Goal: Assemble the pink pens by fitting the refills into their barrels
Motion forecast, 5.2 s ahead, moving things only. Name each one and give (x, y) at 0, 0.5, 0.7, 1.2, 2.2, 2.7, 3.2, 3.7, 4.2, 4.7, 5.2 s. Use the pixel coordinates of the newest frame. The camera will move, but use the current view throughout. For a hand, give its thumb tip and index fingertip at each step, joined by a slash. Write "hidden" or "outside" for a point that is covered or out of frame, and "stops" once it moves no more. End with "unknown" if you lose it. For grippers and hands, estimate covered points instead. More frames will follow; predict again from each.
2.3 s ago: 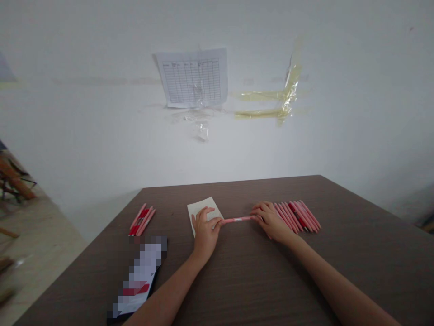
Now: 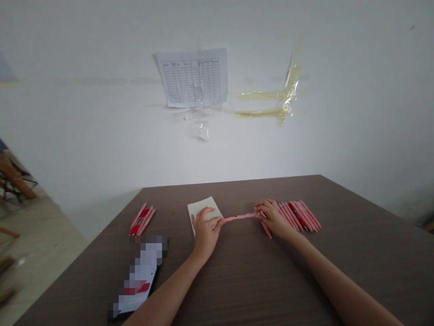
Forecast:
pink pen front grip section: (228, 220) (227, 219) (226, 218) (226, 217) (230, 229) stops
pink pen rear barrel: (248, 216) (251, 214) (252, 213) (255, 210) (255, 211) (246, 224) (241, 230) (242, 229) (243, 230) (250, 222) (249, 222)
white pen refill: hidden (237, 216) (237, 215) (237, 213) (240, 225) (240, 225) (240, 224) (240, 224) (241, 224) hidden hidden
left hand: (223, 220)/(224, 220) (222, 219)/(223, 220) (221, 219)/(222, 220) (220, 218)/(222, 219) (228, 231)/(227, 231) (231, 233)/(233, 229) (233, 236)/(235, 234) stops
right hand: (255, 214)/(254, 215) (258, 212)/(257, 212) (259, 211)/(259, 211) (262, 210)/(262, 210) (262, 210)/(262, 211) (254, 220)/(253, 220) (252, 227)/(250, 224) (251, 226)/(249, 223) (252, 225)/(252, 223) (257, 219)/(256, 218) (256, 220)/(256, 219)

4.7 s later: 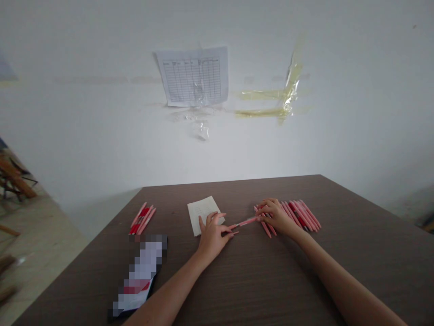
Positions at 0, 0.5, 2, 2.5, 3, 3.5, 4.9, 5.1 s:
pink pen rear barrel: (250, 221) (249, 222) (244, 227) (244, 229) (244, 227) (242, 227) (249, 224) (250, 223)
right hand: (257, 218)/(256, 217) (256, 219)/(256, 218) (250, 232)/(253, 225) (251, 237)/(252, 228) (252, 225)/(249, 225) (251, 221)/(246, 221) (257, 217)/(252, 217) (258, 216)/(254, 215)

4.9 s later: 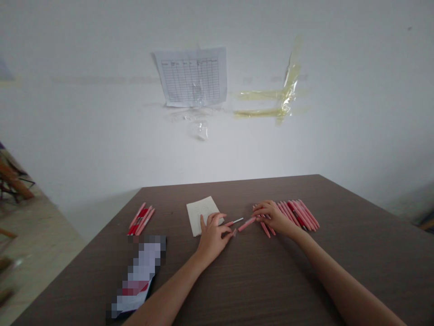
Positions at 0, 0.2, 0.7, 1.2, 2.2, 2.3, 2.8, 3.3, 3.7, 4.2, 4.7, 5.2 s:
pink pen rear barrel: (248, 224) (249, 223) (251, 214) (247, 218) stops
white pen refill: (237, 221) (237, 221) (237, 222) (236, 221) (236, 222) (236, 221) (243, 222) (244, 223) (247, 218) (246, 216) (240, 225) (241, 226)
left hand: (232, 234)/(234, 235) (231, 234)/(233, 235) (225, 228)/(229, 227) (225, 227)/(225, 227) (222, 227)/(224, 230) (222, 227)/(224, 229) (227, 227)/(228, 229) (228, 227)/(229, 229) (223, 225)/(226, 226) (219, 222)/(220, 222) stops
right hand: (256, 217)/(251, 217) (257, 216)/(253, 215) (258, 215)/(256, 214) (254, 223)/(257, 223) (255, 222)/(256, 222) (255, 221)/(255, 221) (252, 222)/(248, 219) (251, 221)/(250, 222) (257, 215)/(255, 216) (258, 214)/(258, 216) (253, 229)/(258, 231) (253, 234)/(257, 232)

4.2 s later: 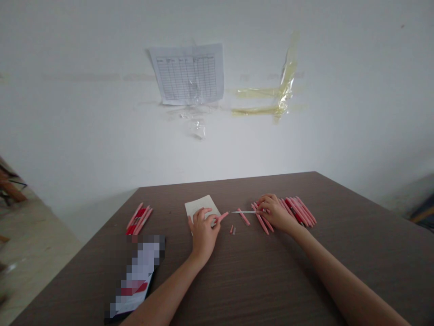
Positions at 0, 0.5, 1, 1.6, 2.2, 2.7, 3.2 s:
pink pen front grip section: (223, 216) (223, 217) (223, 217) (232, 225) (235, 227) (230, 225) (226, 225)
white pen refill: (245, 213) (240, 222) stops
left hand: (218, 220)/(219, 220) (218, 221)/(219, 220) (218, 220)/(220, 220) (230, 226)/(229, 228) (230, 228)/(230, 229) (229, 225)/(227, 228) (225, 226)/(224, 229)
right hand: (257, 211)/(257, 213) (252, 227)/(257, 228) (252, 231)/(256, 229) (247, 222)/(244, 221) (245, 226)/(242, 225) (251, 216)/(249, 218) (253, 217)/(252, 219)

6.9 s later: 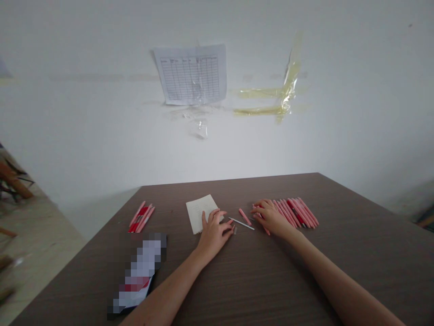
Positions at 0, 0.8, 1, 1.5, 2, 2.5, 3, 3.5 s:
small translucent pen cam: (235, 231) (235, 231) (235, 231) (238, 229) (241, 224) stops
left hand: (232, 230)/(234, 230) (224, 221)/(224, 222) (222, 221)/(222, 222) (221, 220)/(222, 221) (229, 222)/(231, 223) (230, 224)/(232, 225) stops
right hand: (255, 215)/(251, 214) (245, 224)/(240, 224) (244, 229)/(236, 226) (242, 231)/(239, 232) (245, 223)/(242, 224) stops

